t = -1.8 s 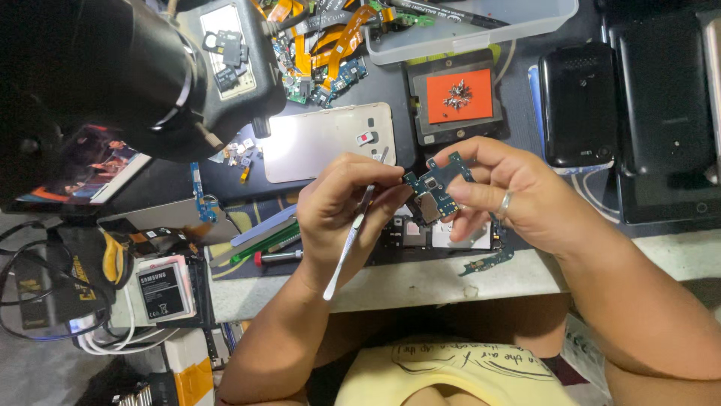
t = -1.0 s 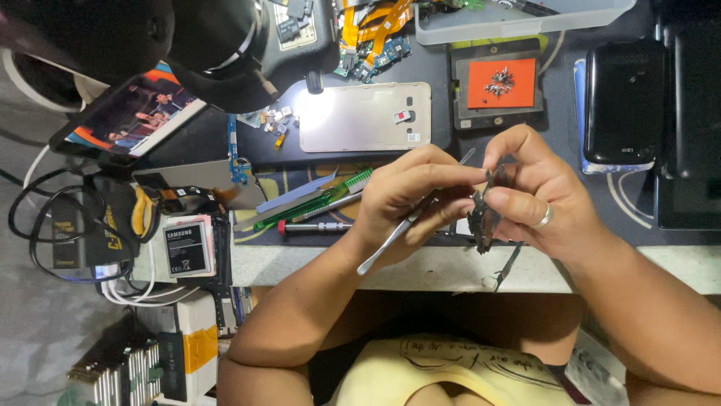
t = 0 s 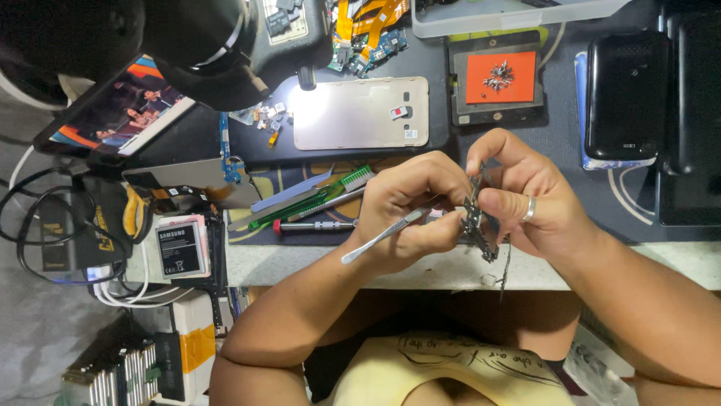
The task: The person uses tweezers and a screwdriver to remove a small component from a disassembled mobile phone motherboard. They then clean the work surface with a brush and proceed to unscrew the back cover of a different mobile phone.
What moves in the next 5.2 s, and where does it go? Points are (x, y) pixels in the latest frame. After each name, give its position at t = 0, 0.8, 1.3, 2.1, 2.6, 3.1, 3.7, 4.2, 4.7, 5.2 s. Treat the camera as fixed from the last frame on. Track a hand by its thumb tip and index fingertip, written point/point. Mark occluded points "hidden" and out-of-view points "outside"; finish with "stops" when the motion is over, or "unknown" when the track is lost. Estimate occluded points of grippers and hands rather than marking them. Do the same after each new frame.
blue phone motherboard: (479, 220) (529, 174) (499, 163) (504, 125) (484, 134) (482, 142) (479, 127) (599, 144) (547, 148) (379, 170)
flat metal pry tool: (397, 227) (375, 247) (259, 182) (447, 262) (430, 216) (420, 203) (413, 198) (413, 275) (425, 317) (327, 344)
tiny phone board component: hidden (435, 179) (255, 114) hidden hidden hidden hidden hidden hidden hidden
left hand: (462, 221)/(455, 213) (422, 184)/(415, 173) (253, 126)/(249, 119) (449, 177)/(472, 151) (457, 161)/(454, 124) (469, 174)/(444, 97) (467, 170)/(424, 97) (487, 245)/(466, 223) (443, 244)/(464, 216) (335, 269)/(337, 252)
right hand: (489, 196)/(477, 167) (523, 187)/(539, 153) (495, 172)/(493, 147) (522, 129)/(509, 121) (526, 122)/(487, 127) (520, 131)/(481, 138) (513, 141)/(505, 147) (535, 158)/(527, 148) (491, 158)/(484, 149) (476, 169)/(470, 168)

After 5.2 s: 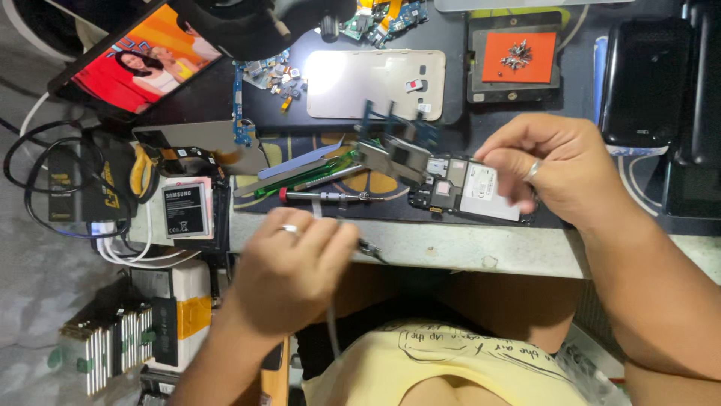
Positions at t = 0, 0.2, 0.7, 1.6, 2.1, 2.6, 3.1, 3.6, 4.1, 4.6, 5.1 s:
blue phone motherboard: (394, 149) (315, 133) (236, 106) (254, 104) stops
flat metal pry tool: (331, 321) (274, 309) (235, 187) (289, 270) (395, 257) (396, 255) (387, 250) (384, 256) (382, 262) (348, 263) (510, 320)
disassembled phone frame with screen: (471, 188) (471, 188) (471, 188) (471, 188) (471, 188) (481, 185) (510, 161) (512, 225) hidden hidden hidden
left hand: (343, 248)/(346, 231) (270, 245)/(281, 217) (248, 136)/(236, 130) (300, 173)/(301, 166) (415, 211)/(421, 199) (418, 211)/(424, 200) (417, 204)/(418, 194) (419, 208)/(416, 200) (418, 211)/(418, 204) (366, 214)/(370, 207) (463, 305)/(465, 285)
right hand: (490, 157)/(483, 156) (516, 137)/(509, 157) (541, 131)/(516, 140) (573, 100)/(566, 104) (527, 213)/(566, 149) (517, 228)/(519, 189) (581, 153)/(561, 166) (589, 226)/(570, 227) (605, 354)/(582, 361) (558, 344)/(550, 350) (508, 341)/(506, 286)

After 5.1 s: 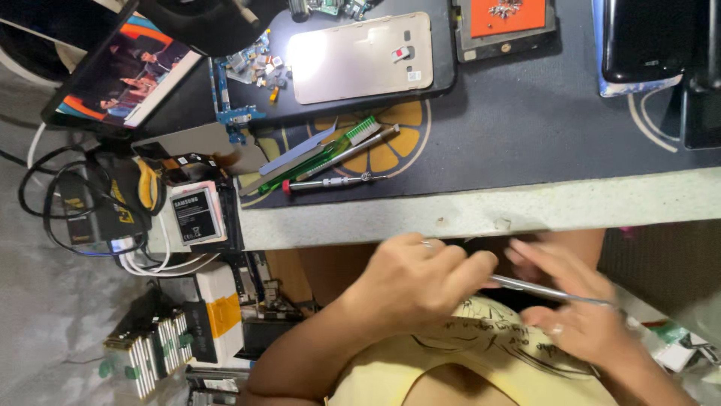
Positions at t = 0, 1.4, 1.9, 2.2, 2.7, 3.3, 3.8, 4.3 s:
flat metal pry tool: (532, 289) (656, 216) (653, 215) (673, 221) (683, 227) (668, 238) (686, 233) (673, 227)
green toothbrush: (319, 156) (324, 158) (353, 160) (355, 145) (483, 102) (435, 146) (471, 172) (495, 195)
left hand: (479, 279)/(479, 259) (324, 165)/(314, 152) (349, 160)/(344, 156) (369, 168)/(356, 127) (475, 122)/(486, 94) (432, 166)/(446, 134) (449, 210)/(477, 163) (490, 234)/(497, 198)
right hand: (531, 309)/(526, 251) (626, 231)/(594, 251) (612, 225)/(601, 224) (649, 217)/(609, 228) (655, 224)/(600, 231) (633, 229)/(592, 229) (664, 231)/(597, 233) (645, 218)/(595, 230)

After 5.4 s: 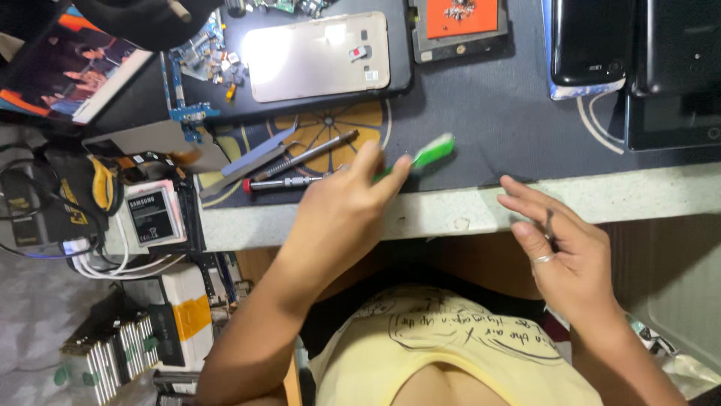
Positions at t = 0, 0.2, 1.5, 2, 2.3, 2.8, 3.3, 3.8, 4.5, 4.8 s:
flat metal pry tool: (550, 228) (568, 204) (535, 199) (536, 197) (525, 201) (527, 200) (529, 195) (528, 198) (521, 194) (527, 193)
green toothbrush: (397, 169) (352, 142) (313, 191) (283, 221) (349, 208) (351, 198) (366, 159) (364, 201) (345, 174) (366, 209)
left hand: (374, 189)/(409, 152) (335, 176)/(361, 142) (314, 203)/(310, 168) (276, 263)/(282, 218) (339, 236)/(348, 193) (340, 220)/(355, 183) (352, 179)/(363, 155) (348, 215)/(357, 188) (334, 200)/(344, 178) (354, 224)/(368, 201)
right hand: (529, 212)/(518, 186) (532, 209)/(525, 177) (507, 200)/(493, 182) (506, 202)/(490, 186) (498, 205)/(482, 188) (501, 203)/(483, 189) (500, 202)/(484, 185) (500, 201)/(483, 185) (493, 204)/(490, 204) (497, 201)/(494, 201)

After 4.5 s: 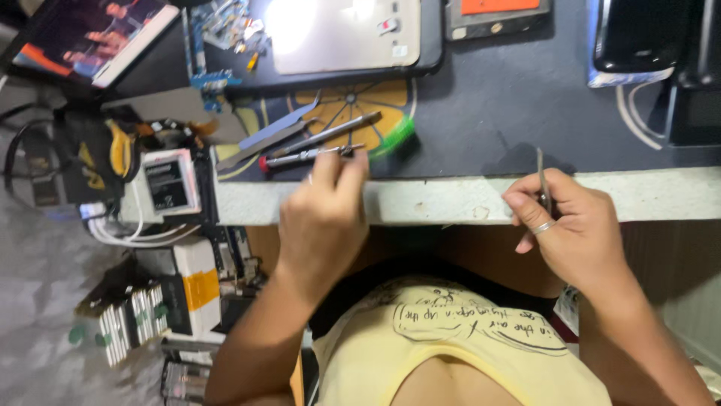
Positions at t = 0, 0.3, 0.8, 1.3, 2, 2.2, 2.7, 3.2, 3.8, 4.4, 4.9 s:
flat metal pry tool: (543, 189) (550, 188) (550, 189) (555, 166) (519, 184) (532, 135) (580, 155) (554, 162) (492, 200) (501, 165) (461, 213)
green toothbrush: (363, 160) (383, 197) (395, 189) (408, 167) (423, 149) (381, 160) (421, 134) (429, 137) (434, 125) (371, 158) (370, 193)
left hand: (350, 186)/(362, 164) (370, 212)/(385, 189) (388, 191)/(405, 176) (389, 181)/(412, 157) (407, 166)/(422, 142) (369, 166)/(379, 156) (399, 151)/(418, 135) (409, 150)/(427, 136) (414, 132)/(426, 129) (367, 168)/(374, 158) (363, 202)/(374, 184)
right hand: (513, 199)/(509, 198) (518, 196)/(514, 196) (522, 195)/(516, 191) (534, 175)/(527, 139) (502, 182)/(490, 168) (521, 148)/(514, 103) (559, 159)/(563, 114) (544, 171)/(542, 137) (501, 208)/(489, 173) (515, 183)/(502, 137) (478, 216)/(456, 180)

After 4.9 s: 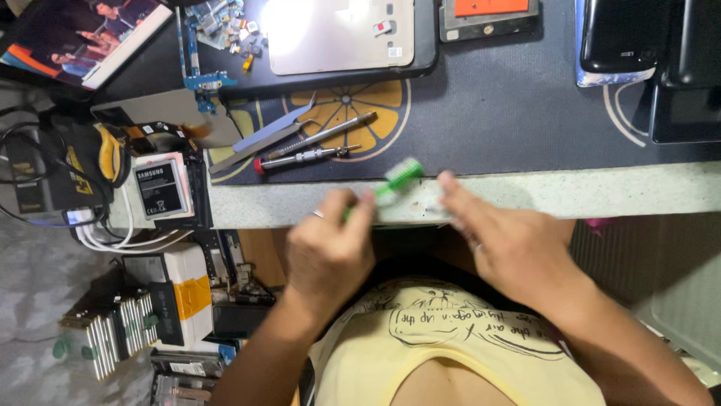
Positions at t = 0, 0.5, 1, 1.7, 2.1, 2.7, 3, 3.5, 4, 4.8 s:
flat metal pry tool: (456, 217) (466, 202) (477, 211) (464, 214) (473, 216) (452, 257) (445, 267) (445, 268) (433, 271) (424, 270)
green toothbrush: (367, 197) (375, 192) (347, 219) (387, 220) (374, 219) (385, 191) (374, 239) (380, 230) (388, 202) (374, 155)
left hand: (360, 207)/(372, 188) (364, 201)/(375, 189) (339, 231)/(349, 213) (375, 233)/(390, 213) (366, 225)/(376, 219) (374, 198)/(383, 194) (363, 247)/(373, 240) (364, 235)/(375, 226) (378, 204)/(383, 202) (359, 163)/(364, 157)
right hand: (473, 219)/(451, 184) (488, 222)/(464, 190) (489, 221)/(471, 190) (478, 224)/(458, 195) (479, 228)/(467, 207) (470, 254)/(450, 232) (459, 257)/(443, 242) (459, 255)/(438, 239) (448, 254)/(435, 243) (447, 257)/(428, 242)

